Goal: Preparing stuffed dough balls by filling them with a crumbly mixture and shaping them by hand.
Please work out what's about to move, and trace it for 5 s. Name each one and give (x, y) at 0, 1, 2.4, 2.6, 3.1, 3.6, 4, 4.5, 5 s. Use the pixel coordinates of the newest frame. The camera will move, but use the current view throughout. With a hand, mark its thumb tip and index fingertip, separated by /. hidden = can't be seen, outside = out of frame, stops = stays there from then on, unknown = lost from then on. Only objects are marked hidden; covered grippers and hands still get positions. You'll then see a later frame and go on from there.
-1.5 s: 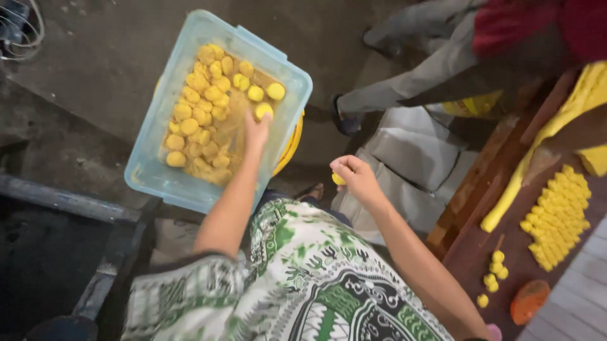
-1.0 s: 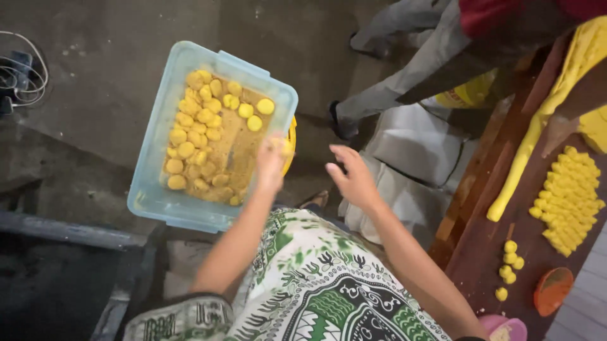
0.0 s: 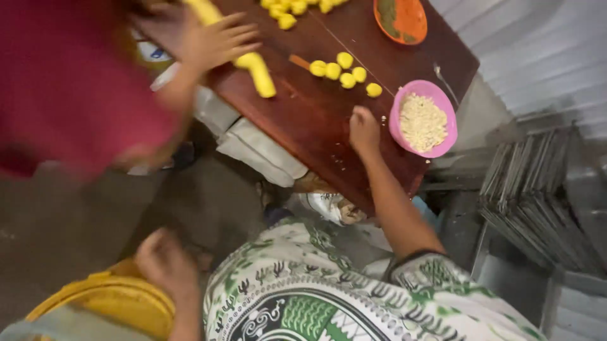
yellow dough ball: (318, 68) (276, 87) outside outside stops
yellow dough ball: (333, 71) (333, 71) hidden hidden outside outside stops
yellow dough ball: (359, 74) (359, 74) (210, 220) (204, 227) (129, 326) outside stops
yellow dough ball: (374, 90) (349, 90) (234, 223) (232, 223) (180, 272) (183, 288) outside hidden hidden
yellow dough ball: (348, 81) (348, 81) (348, 81) (348, 81) (348, 81) (348, 81) (348, 81) (348, 81) (272, 61)
left hand: (168, 238)/(161, 233) (279, 66)/(278, 77) (20, 331)/(4, 335) (21, 325)/(35, 321) (77, 331)/(67, 328) outside outside outside outside
right hand: (355, 115)/(353, 109) (349, 65)/(345, 77) (216, 207)/(207, 204) (214, 210)/(206, 207) (161, 266)/(143, 265) (169, 281)/(167, 281) outside (203, 228)/(196, 227) (277, 62)/(276, 60)

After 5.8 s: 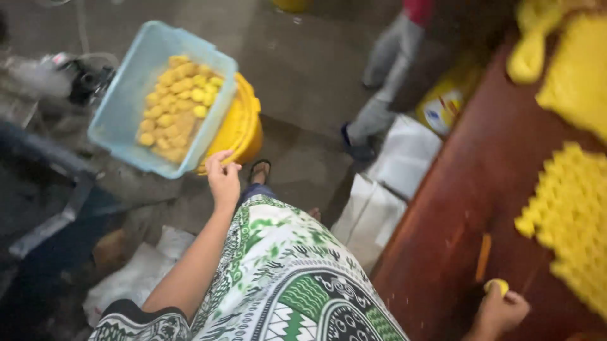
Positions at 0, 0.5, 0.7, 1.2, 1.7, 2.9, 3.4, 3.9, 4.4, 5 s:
yellow dough ball: (496, 287) (274, 181) (242, 153) (223, 141) (223, 141) hidden hidden hidden hidden hidden
left hand: (229, 163)/(227, 152) (201, 181)/(195, 169) (199, 195)/(192, 186) (221, 183)/(217, 175) (236, 142)/(214, 127) (253, 97)/(254, 106) (221, 152)/(212, 147) (214, 98)/(224, 113) (223, 108)/(218, 111) (240, 99)/(236, 87)
right hand: (495, 286)/(507, 296) (276, 180)/(278, 171) (241, 154)/(248, 146) (257, 132)/(264, 130) (298, 141)/(299, 132) (326, 161)/(327, 154) (327, 160)/(328, 154) (329, 158)/(332, 152) (328, 161)/(331, 156) (328, 164)/(330, 159)

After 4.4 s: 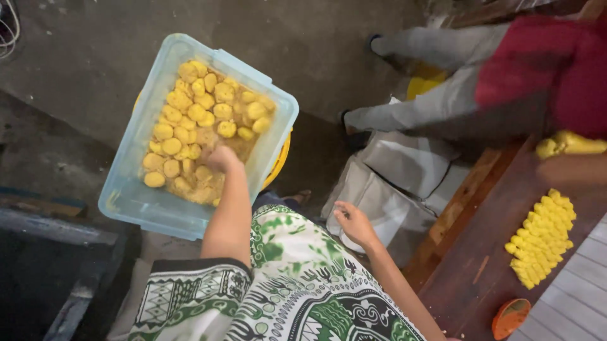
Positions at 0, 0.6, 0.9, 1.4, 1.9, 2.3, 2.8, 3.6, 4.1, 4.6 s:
left hand: (224, 135)/(217, 136) (244, 127)/(240, 113) (249, 128)/(245, 133) (229, 158)/(199, 143) (192, 161)/(159, 153) (376, 219)/(390, 210) (505, 270)/(540, 275) (543, 122)/(575, 133) (549, 119)/(567, 129) unknown
right hand: (336, 213)/(337, 204) (335, 216)/(336, 208) (332, 217)/(333, 207) (336, 226)/(337, 216) (368, 263)/(371, 255) (395, 253)/(399, 247) outside (408, 302)/(406, 309) (400, 301)/(405, 305) (421, 312)/(423, 314)

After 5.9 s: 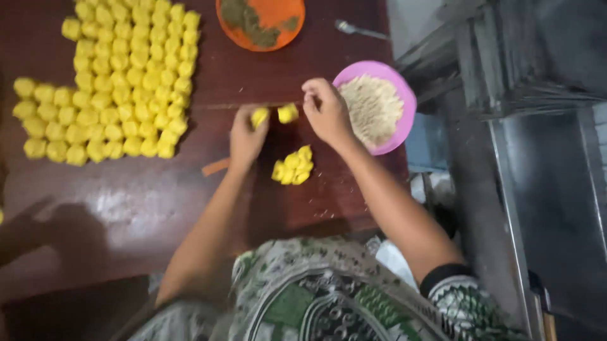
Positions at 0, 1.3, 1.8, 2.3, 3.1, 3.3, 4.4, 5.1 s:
yellow dough piece: (259, 117) (282, 119) stops
yellow dough piece: hidden (305, 160) (306, 121) stops
yellow dough piece: hidden hidden hidden (333, 166) (323, 94) stops
yellow dough piece: hidden hidden (303, 168) (305, 158) (253, 165) (299, 164) (337, 155) (337, 155)
yellow dough piece: hidden hidden hidden (322, 183) (281, 185) (300, 191) (303, 183) hidden
yellow dough piece: hidden hidden hidden hidden (342, 182) (354, 175) (368, 180) (368, 180)
left hand: (266, 122)/(259, 114) (291, 153)/(273, 136) (300, 180)/(293, 171) (303, 164)/(295, 161) (264, 173)/(256, 173) (298, 174)/(293, 168) (311, 186)/(305, 174) (328, 157)/(317, 131)
right hand: (308, 99)/(310, 92) (312, 171)/(303, 149) (312, 176)/(316, 165) (332, 172)/(330, 163) (346, 177)/(342, 170) (349, 185)/(351, 162) (390, 190)/(384, 178) (402, 185)/(398, 176)

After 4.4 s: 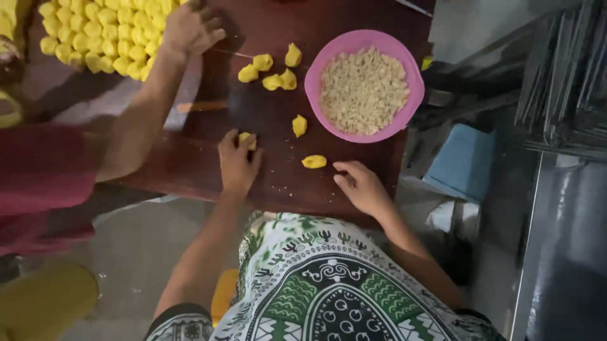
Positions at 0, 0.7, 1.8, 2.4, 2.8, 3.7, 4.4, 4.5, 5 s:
yellow dough piece: (248, 141) hidden (302, 98) (330, 73) (344, 87) (284, 127) (256, 150) (257, 150) (266, 160)
left hand: (257, 147)/(251, 132) (280, 121)/(272, 87) (299, 87)/(304, 84) (331, 82)/(335, 64) (340, 89)/(347, 70) (280, 145)/(278, 113) (254, 158)/(250, 143) (256, 156)/(253, 147) (260, 157)/(254, 144)
right hand: (337, 175)/(335, 161) (352, 174)/(353, 164) (353, 105)/(350, 99) (342, 83)/(338, 61) (357, 88)/(355, 73) (291, 136)/(288, 119) (264, 155)/(262, 144) (266, 154)/(263, 147) (279, 165)/(278, 160)

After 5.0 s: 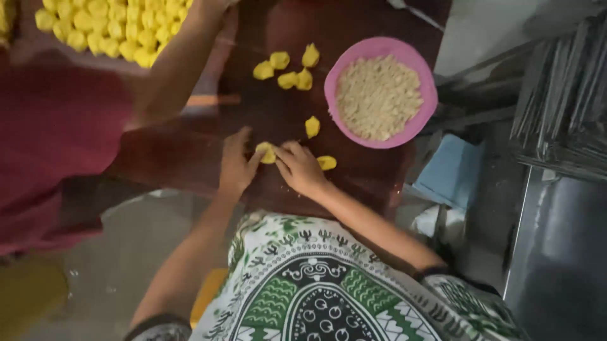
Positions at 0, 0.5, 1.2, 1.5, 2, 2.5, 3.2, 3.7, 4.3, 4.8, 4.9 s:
yellow dough piece: (267, 152) (253, 126) (231, 84) stops
yellow dough piece: (326, 163) (308, 152) (265, 145) (255, 146) (264, 161) (236, 139) (238, 150) (322, 86) (340, 61) (358, 62) (361, 65)
left hand: (260, 150)/(255, 135) (243, 109)/(246, 93) (273, 153)/(269, 135) (257, 151)/(255, 131) (278, 109)/(265, 78) (277, 125)/(275, 100) (241, 143)/(237, 137) (316, 83)/(322, 76) (338, 67)/(341, 54) (349, 72)/(363, 55) (351, 73)/(363, 56)
right hand: (280, 159)/(279, 153) (304, 162)/(313, 145) (293, 150)/(294, 132) (322, 161)/(321, 149) (361, 173)/(361, 163) (353, 114)/(357, 100) (326, 95)/(328, 97) (344, 88)/(341, 73) (361, 77)/(369, 51) (360, 75)/(361, 65) (360, 76)/(362, 66)

